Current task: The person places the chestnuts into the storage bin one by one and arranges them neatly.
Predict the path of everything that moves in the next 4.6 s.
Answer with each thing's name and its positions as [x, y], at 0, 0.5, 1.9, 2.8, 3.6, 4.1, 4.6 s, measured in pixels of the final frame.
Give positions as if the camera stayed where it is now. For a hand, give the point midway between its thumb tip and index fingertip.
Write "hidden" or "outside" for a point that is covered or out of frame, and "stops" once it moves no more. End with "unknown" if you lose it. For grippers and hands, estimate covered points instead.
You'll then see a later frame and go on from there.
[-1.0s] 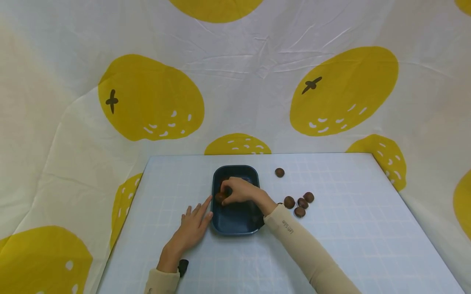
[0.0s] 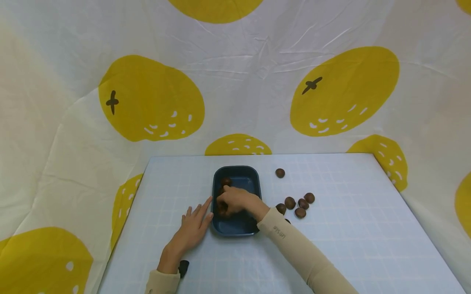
right hand: [222, 214] [221, 211] [258, 193] [288, 212] [288, 229] stops

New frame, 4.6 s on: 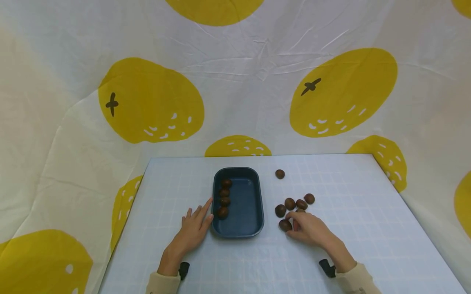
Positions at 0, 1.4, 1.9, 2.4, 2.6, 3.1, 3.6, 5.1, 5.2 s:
brown chestnut: [285, 225] [243, 195] [232, 191] [225, 202] [225, 207] [223, 214] [223, 216] [224, 225] [224, 225]
right hand: [288, 229] [243, 198] [224, 200] [220, 214] [222, 220] [222, 228] [223, 229] [231, 194] [234, 192]

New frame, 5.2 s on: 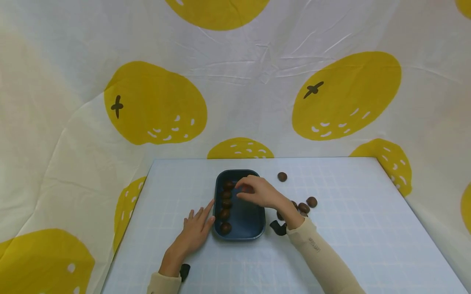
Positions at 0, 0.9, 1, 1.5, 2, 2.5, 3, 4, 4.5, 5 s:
brown chestnut: [311, 202] [311, 202] [311, 202] [311, 202] [311, 202] [311, 201] [310, 201] [303, 191] [284, 183] [263, 178]
right hand: [236, 194] [287, 188] [292, 188] [313, 191] [315, 201] [314, 203] [313, 204] [304, 193] [284, 185] [263, 180]

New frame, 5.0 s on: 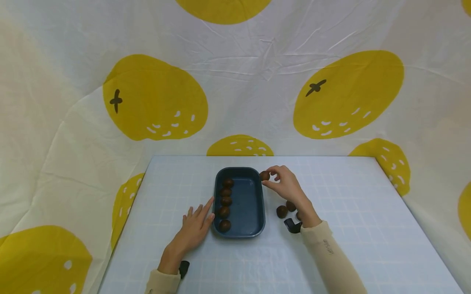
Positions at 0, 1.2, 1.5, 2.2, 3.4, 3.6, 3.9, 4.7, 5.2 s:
brown chestnut: [264, 176] [237, 177] [238, 180] stops
right hand: [264, 178] [234, 181] [236, 183] [238, 184] [244, 166] [256, 167] [271, 172] [305, 197] [308, 207]

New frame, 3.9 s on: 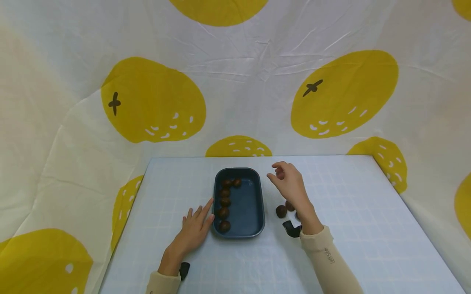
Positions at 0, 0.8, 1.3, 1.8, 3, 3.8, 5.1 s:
brown chestnut: [302, 205] [302, 205] [302, 205] [302, 205] [305, 199] [279, 189] [251, 179]
right hand: [270, 172] [304, 197] [307, 206] [304, 207] [306, 202] [279, 192] [250, 182]

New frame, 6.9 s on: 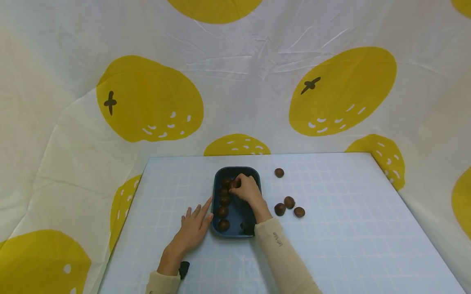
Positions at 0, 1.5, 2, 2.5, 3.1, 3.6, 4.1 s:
right hand: [231, 188] [234, 176] [255, 176] [275, 168] [280, 168] [280, 172] [280, 174]

